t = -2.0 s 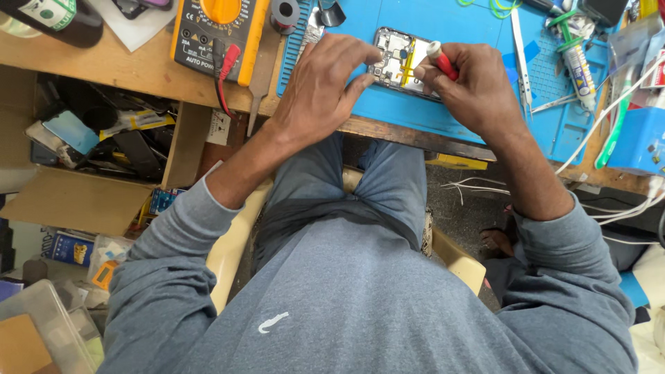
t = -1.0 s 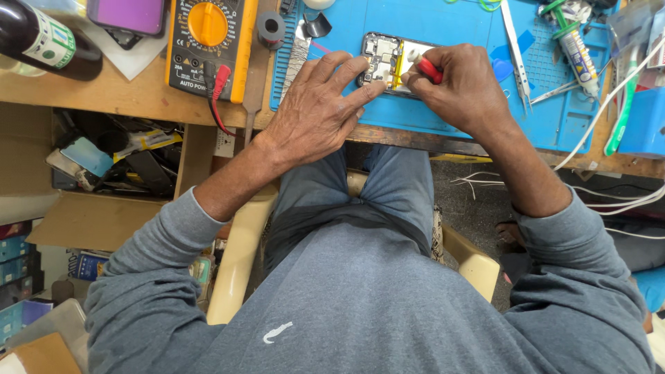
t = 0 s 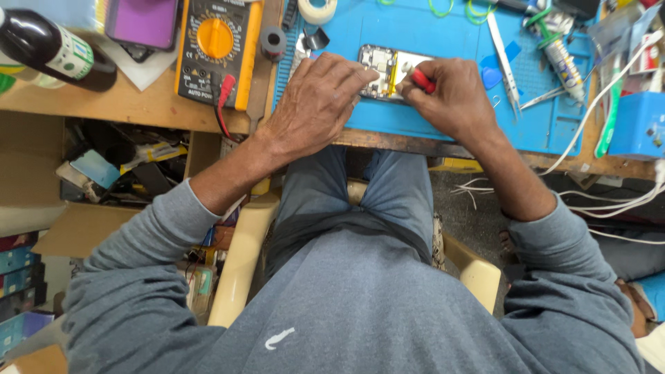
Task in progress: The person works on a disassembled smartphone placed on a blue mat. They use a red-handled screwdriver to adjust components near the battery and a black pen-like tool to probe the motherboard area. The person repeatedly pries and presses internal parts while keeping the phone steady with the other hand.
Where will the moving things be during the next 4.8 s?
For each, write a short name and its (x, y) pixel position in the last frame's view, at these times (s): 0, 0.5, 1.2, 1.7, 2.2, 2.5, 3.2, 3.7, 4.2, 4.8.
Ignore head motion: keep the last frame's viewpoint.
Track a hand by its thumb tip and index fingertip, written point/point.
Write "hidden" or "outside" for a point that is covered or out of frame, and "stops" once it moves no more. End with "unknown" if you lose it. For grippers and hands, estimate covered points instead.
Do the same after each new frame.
red-handled screwdriver: (422, 80) (433, 71) (411, 76) outside outside outside outside outside outside (431, 18)
black motherboard cover plate: hidden hidden hidden hidden outside outside outside outside (411, 15) (390, 49)
left hand: (357, 96)/(375, 72) (375, 89)/(377, 83) (366, 98)/(371, 83) (373, 91)/(376, 74) (369, 95)/(371, 80) (364, 94)/(368, 78) (365, 93)/(368, 78) (366, 94)/(367, 80) (370, 94)/(372, 84) (389, 91)/(390, 81)
right hand: (405, 84)/(421, 91) (411, 74)/(419, 73) (409, 80)/(390, 68) outside outside outside outside outside outside (402, 39)/(400, 35)

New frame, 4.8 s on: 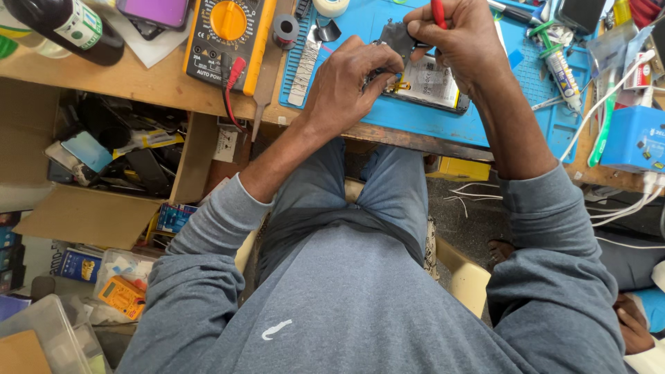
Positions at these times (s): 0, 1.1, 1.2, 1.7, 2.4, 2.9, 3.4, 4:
red-handled screwdriver: (439, 12) (419, 31) (421, 30) (557, 1) (497, 87) (423, 65) (412, 59) (480, 77)
black motherboard cover plate: (397, 39) (384, 68) (384, 67) (390, 61) (397, 58) (387, 57) (383, 60) (389, 60)
opened smartphone with exposed battery: (420, 82) (417, 80) (416, 79) (426, 73) (435, 60) (429, 57) (410, 58) (425, 67)
left hand: (395, 77)/(397, 68) (370, 85)/(380, 35) (369, 83)/(380, 36) (381, 80)/(394, 35) (376, 79)/(398, 45) (385, 79)/(397, 27) (380, 78)/(395, 29) (380, 85)/(387, 31)
right hand: (410, 31)/(408, 27) (396, 50)/(400, 35) (398, 49)/(402, 34) outside/(509, 12) (478, 80)/(472, 89) (405, 79)/(416, 75) (407, 81)/(412, 72) (458, 70)/(464, 62)

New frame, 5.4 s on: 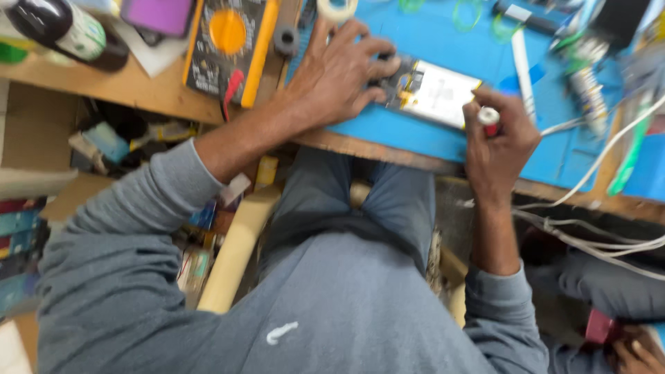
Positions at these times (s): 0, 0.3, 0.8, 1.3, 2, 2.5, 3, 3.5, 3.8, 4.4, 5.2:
red-handled screwdriver: (490, 127) (589, 113) outside outside (472, 89) (452, 102) (447, 104) (443, 104) (442, 104) (442, 104) (424, 73)
left hand: (378, 99)/(396, 65) (385, 121)/(394, 75) (386, 146)/(385, 83) (382, 142)/(377, 80) (381, 139)/(380, 94) (379, 136)/(381, 96) (381, 139)/(383, 96) (380, 139)/(381, 97) (381, 141)/(388, 105) (380, 142)/(381, 101) (374, 104)/(394, 66)
right hand: (480, 104)/(480, 99) (644, 80)/(582, 69) outside outside (438, 93)/(528, 51) (424, 104)/(488, 70) (422, 104)/(482, 72) (418, 106)/(477, 75) (420, 106)/(478, 75) (417, 105)/(472, 77) (406, 89)/(424, 38)

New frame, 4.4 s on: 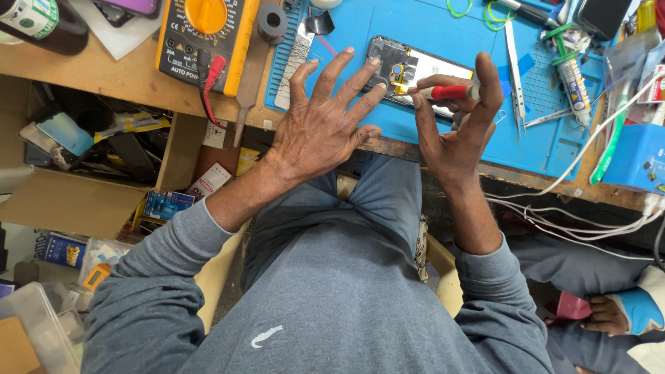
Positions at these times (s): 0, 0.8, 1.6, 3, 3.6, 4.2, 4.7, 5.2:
red-handled screwdriver: (445, 92) (430, 59) (432, 62) (416, 71) outside outside outside outside
left hand: (377, 132)/(378, 89) (370, 92)/(391, 52) (373, 97)/(384, 56) (373, 95)/(381, 58) (374, 93)/(378, 43) (379, 87)/(375, 35) (378, 89)/(374, 36) (374, 53)/(377, 30)
right hand: (417, 94)/(479, 63) (409, 76)/(432, 21) (412, 78)/(423, 31) (403, 78)/(417, 32) outside outside outside outside

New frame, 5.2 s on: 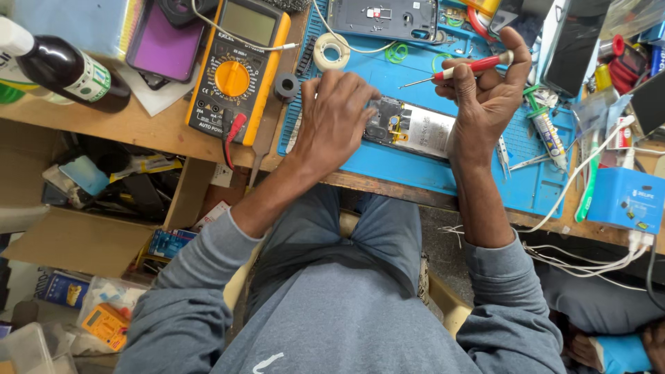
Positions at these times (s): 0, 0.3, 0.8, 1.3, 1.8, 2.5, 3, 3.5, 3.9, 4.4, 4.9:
red-handled screwdriver: (476, 66) (473, 82) (466, 77) (464, 76) (463, 78) (459, 79) (436, 66) (437, 52) (420, 55) (422, 53) (434, 57)
left hand: (375, 114)/(377, 96) (383, 123)/(391, 104) (390, 129)/(394, 99) (391, 130)/(393, 98) (392, 135)/(400, 101) (394, 130)/(394, 100) (390, 149)/(392, 99) (391, 137)/(394, 93) stops
right hand: (462, 63)/(505, 35) (454, 78)/(503, 53) (445, 77)/(489, 53) (441, 78)/(486, 54) (441, 77)/(486, 54) (438, 80)/(479, 55) (419, 72)/(434, 35) (423, 61)/(433, 23) (410, 62)/(418, 22) (409, 57)/(430, 21) (405, 63)/(431, 27)

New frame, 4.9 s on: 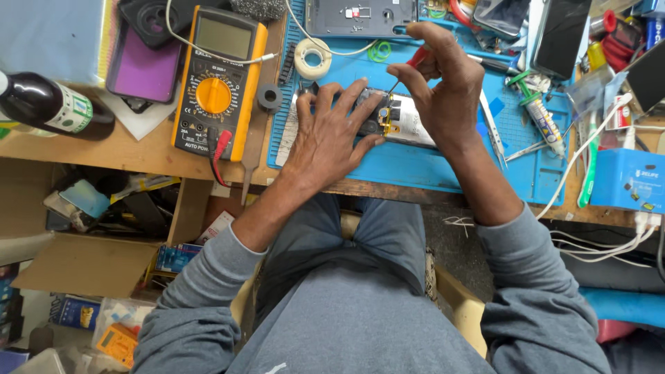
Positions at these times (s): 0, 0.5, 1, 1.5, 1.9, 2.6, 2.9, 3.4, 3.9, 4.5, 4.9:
red-handled screwdriver: (417, 58) (412, 63) (435, 52) outside outside (426, 99) (418, 104) (414, 104) (416, 109) (366, 111) (371, 110)
left hand: (380, 142)/(377, 95) (382, 145)/(378, 99) (378, 146)/(376, 98) (359, 129)/(350, 94) (347, 116)/(338, 90) (340, 122)/(349, 105) (343, 126)/(351, 109) (344, 127)/(351, 109) (344, 125)/(355, 115) (339, 129)/(356, 121) (340, 132)/(355, 120)
right hand: (388, 67)/(410, 29) (394, 74)/(410, 40) (419, 50)/outside outside outside (405, 99)/(449, 66) (398, 110)/(438, 79) (396, 111)/(432, 81) (396, 115)/(435, 84) (352, 120)/(356, 88) (359, 122)/(364, 90)

